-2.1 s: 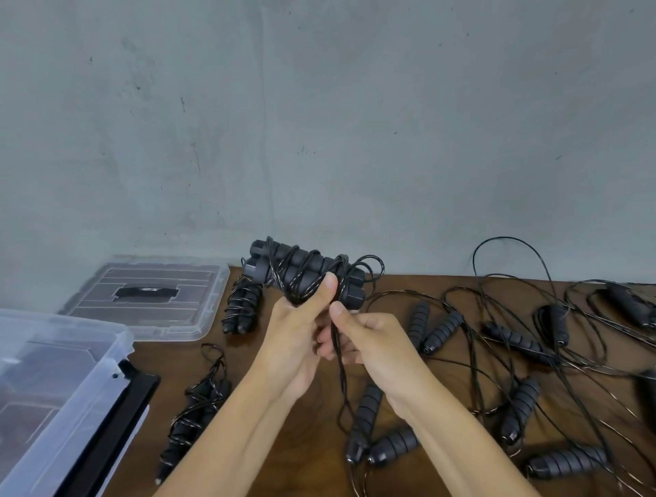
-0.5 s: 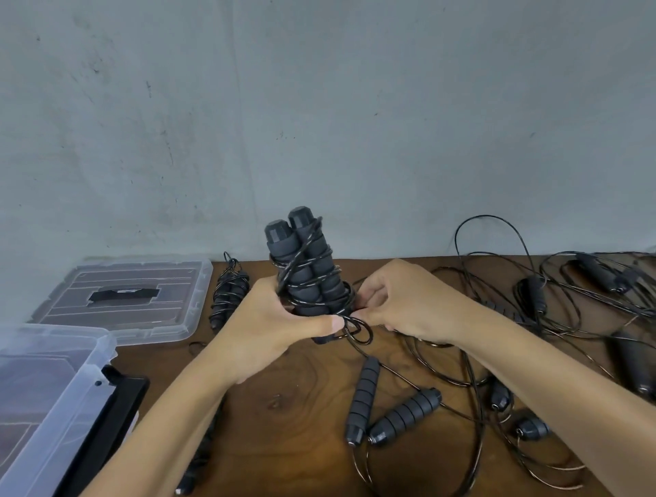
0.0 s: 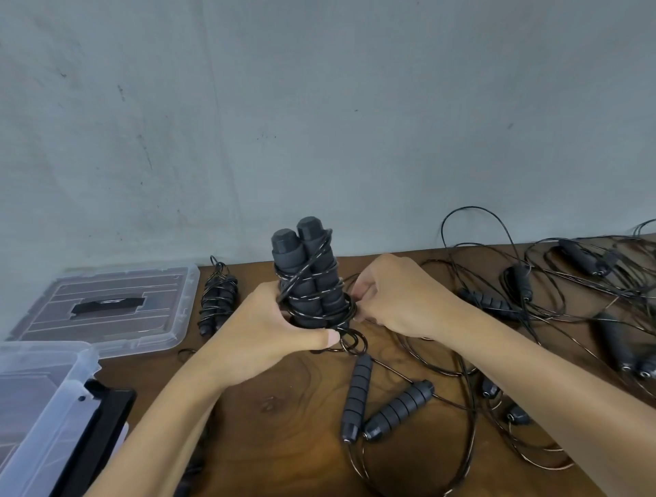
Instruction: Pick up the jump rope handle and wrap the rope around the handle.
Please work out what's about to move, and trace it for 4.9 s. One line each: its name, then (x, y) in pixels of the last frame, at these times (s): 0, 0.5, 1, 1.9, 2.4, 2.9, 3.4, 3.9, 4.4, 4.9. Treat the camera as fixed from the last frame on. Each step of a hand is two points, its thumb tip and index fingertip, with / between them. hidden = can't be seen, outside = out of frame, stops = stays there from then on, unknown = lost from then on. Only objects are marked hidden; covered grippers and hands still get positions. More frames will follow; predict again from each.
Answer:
black jump rope with foam handles: (312, 280) (304, 275) (291, 277) (312, 277) (336, 272) (350, 270) (331, 309) (347, 323) (332, 329) (332, 307)
left hand: (334, 336)/(337, 312) (334, 326)/(335, 301) (333, 306)/(322, 282) (358, 304)/(344, 291) (339, 309)/(320, 246) (353, 303)/(324, 251) (351, 256)/(364, 288) (353, 261)/(376, 275) (327, 274)/(345, 281) (354, 293)/(346, 286)
right hand: (352, 306)/(346, 306) (362, 295)/(356, 305) (350, 284)/(353, 277) (358, 287)/(321, 301) (393, 269)/(387, 295) (406, 263)/(395, 285) (379, 277)/(369, 273) (362, 274)/(364, 271) (350, 277)/(382, 243) (379, 268)/(370, 284)

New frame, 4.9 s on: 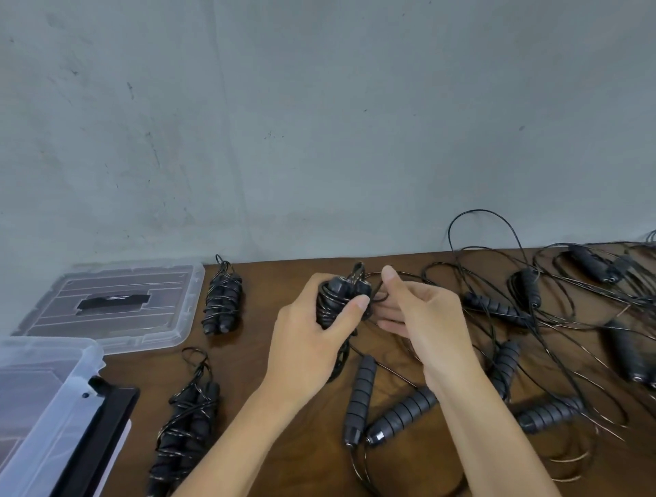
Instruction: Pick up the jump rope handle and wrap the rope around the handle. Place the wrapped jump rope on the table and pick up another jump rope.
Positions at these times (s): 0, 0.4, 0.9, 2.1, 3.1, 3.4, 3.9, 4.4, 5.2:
black jump rope with foam handles: (337, 309) (338, 348) (332, 362) (309, 380) (304, 368) (316, 350) (288, 315) (277, 301) (269, 302)
left hand: (360, 297)/(352, 289) (349, 296)/(355, 303) (347, 307)/(353, 314) (363, 337)/(344, 347) (326, 304)/(338, 334) (334, 292)/(345, 315) (309, 289)/(302, 295) (283, 275)/(256, 285) (334, 321)/(317, 309)
right hand: (386, 271)/(376, 287) (376, 278)/(366, 279) (374, 317)/(355, 277) (340, 305)/(339, 316) (343, 290)/(357, 277) (362, 266)/(371, 273) (350, 288)/(361, 275) (336, 295)/(339, 289) (386, 319)/(379, 320)

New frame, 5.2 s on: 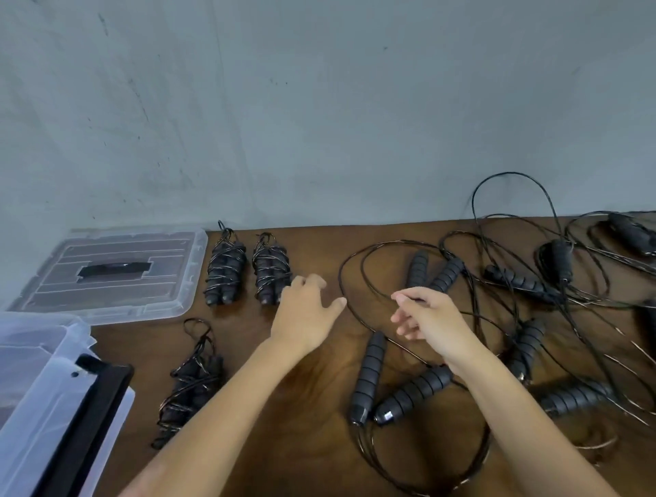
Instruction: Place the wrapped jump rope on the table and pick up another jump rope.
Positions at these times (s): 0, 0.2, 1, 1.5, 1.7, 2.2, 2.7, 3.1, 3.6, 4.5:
black jump rope with foam handles: (387, 387) (387, 387) (408, 346) (424, 310) (417, 309) (431, 326) (416, 325) (404, 324) (324, 261) (332, 250)
left hand: (342, 297)/(325, 283) (375, 347)/(356, 334) (391, 337)/(398, 326) (405, 302)/(416, 286) (417, 307)/(423, 281) (446, 356)/(444, 313) (446, 360)/(458, 364) (452, 366)/(464, 368) (369, 281)/(377, 290) (361, 262)/(373, 285)
right hand: (400, 297)/(392, 297) (414, 340)/(408, 348) (423, 345)/(431, 302) (433, 310)/(466, 248) (429, 308)/(454, 248) (439, 277)/(440, 257) (400, 277)/(403, 257) (379, 281)/(381, 257) (384, 327)/(348, 337) (433, 250)/(442, 254)

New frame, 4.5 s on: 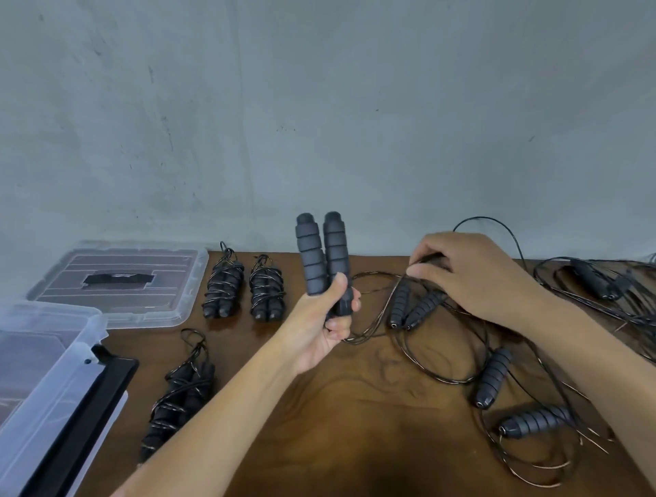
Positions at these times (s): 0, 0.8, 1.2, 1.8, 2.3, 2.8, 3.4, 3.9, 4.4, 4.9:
black jump rope with foam handles: (325, 264) (404, 317) (412, 300) (367, 273) (327, 254) (331, 268) (422, 282) (506, 306) (511, 289) (434, 274)
left hand: (348, 277)/(357, 298) (408, 293)/(418, 346) (422, 334)/(412, 344) (395, 301)/(394, 328) (356, 272)/(355, 277) (353, 286)/(347, 298) (422, 289)/(413, 317) (507, 334)/(477, 336) (530, 318)/(511, 326) (453, 272)/(444, 294)
right hand: (407, 269)/(414, 272) (334, 290)/(336, 272) (344, 261)/(341, 256) (385, 293)/(387, 299) (370, 314)/(354, 308) (390, 314)/(408, 321) (456, 266)/(438, 274) (476, 254)/(473, 259) (514, 281)/(544, 294) (496, 289)/(490, 296)

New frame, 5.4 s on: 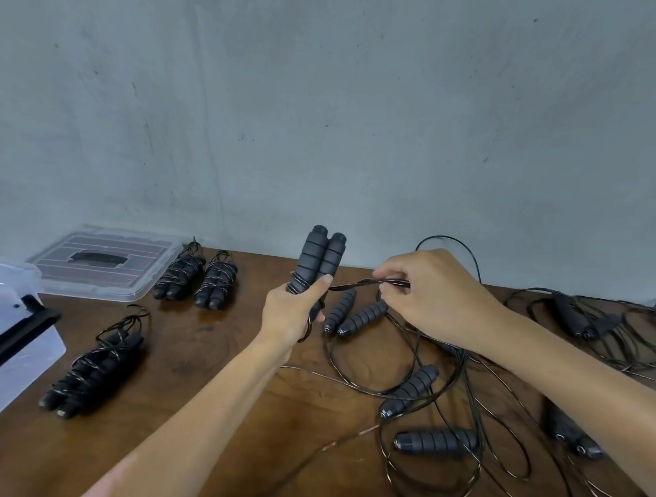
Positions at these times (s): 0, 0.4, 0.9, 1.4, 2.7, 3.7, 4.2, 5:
black jump rope with foam handles: (316, 266) (354, 272) (372, 288) (341, 245) (353, 244) (334, 236) (320, 232) (365, 273)
left hand: (328, 277)/(320, 293) (366, 291)/(341, 307) (369, 318)/(347, 308) (350, 269)/(339, 283) (363, 262)/(334, 279) (342, 262)/(334, 276) (332, 239)/(335, 265) (369, 294)/(345, 317)
right hand: (384, 278)/(368, 271) (376, 243)/(367, 246) (369, 231)/(368, 238) (367, 249)/(373, 273) (386, 209)/(368, 214) (394, 214)/(393, 236) (412, 216)/(398, 218) (414, 208)/(420, 208)

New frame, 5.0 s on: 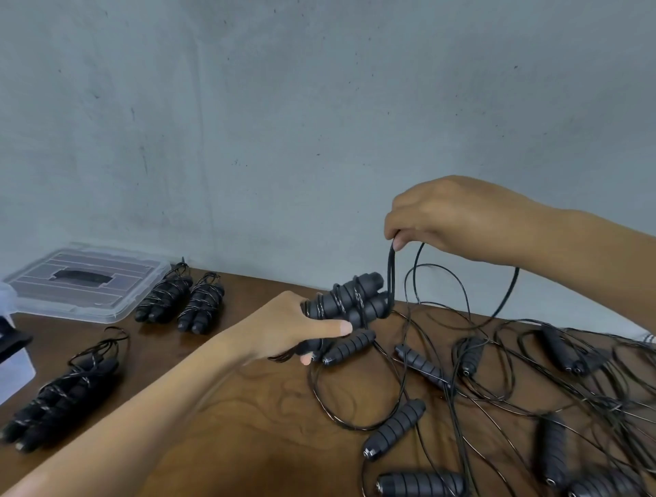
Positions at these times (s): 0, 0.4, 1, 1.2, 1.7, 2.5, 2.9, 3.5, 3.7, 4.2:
black jump rope with foam handles: (345, 305) (365, 322) (358, 318) (355, 305) (280, 234) (262, 251) (282, 248) (289, 255) (287, 254) (286, 276)
left hand: (350, 326)/(324, 351) (360, 353)/(333, 340) (341, 329)/(320, 298) (348, 329)/(326, 298) (295, 249)/(301, 269) (275, 263)/(310, 295) (305, 269)/(325, 281) (313, 288)/(327, 288) (320, 288)/(335, 296) (317, 302)/(349, 316)
right hand: (395, 242)/(401, 242) (365, 267)/(374, 253) (346, 283)/(344, 281) (342, 285)/(340, 288) (335, 263)/(327, 282) (291, 308)/(270, 335) (308, 298)/(293, 328) (319, 309)/(311, 347) (318, 306)/(310, 354) (323, 319)/(331, 309)

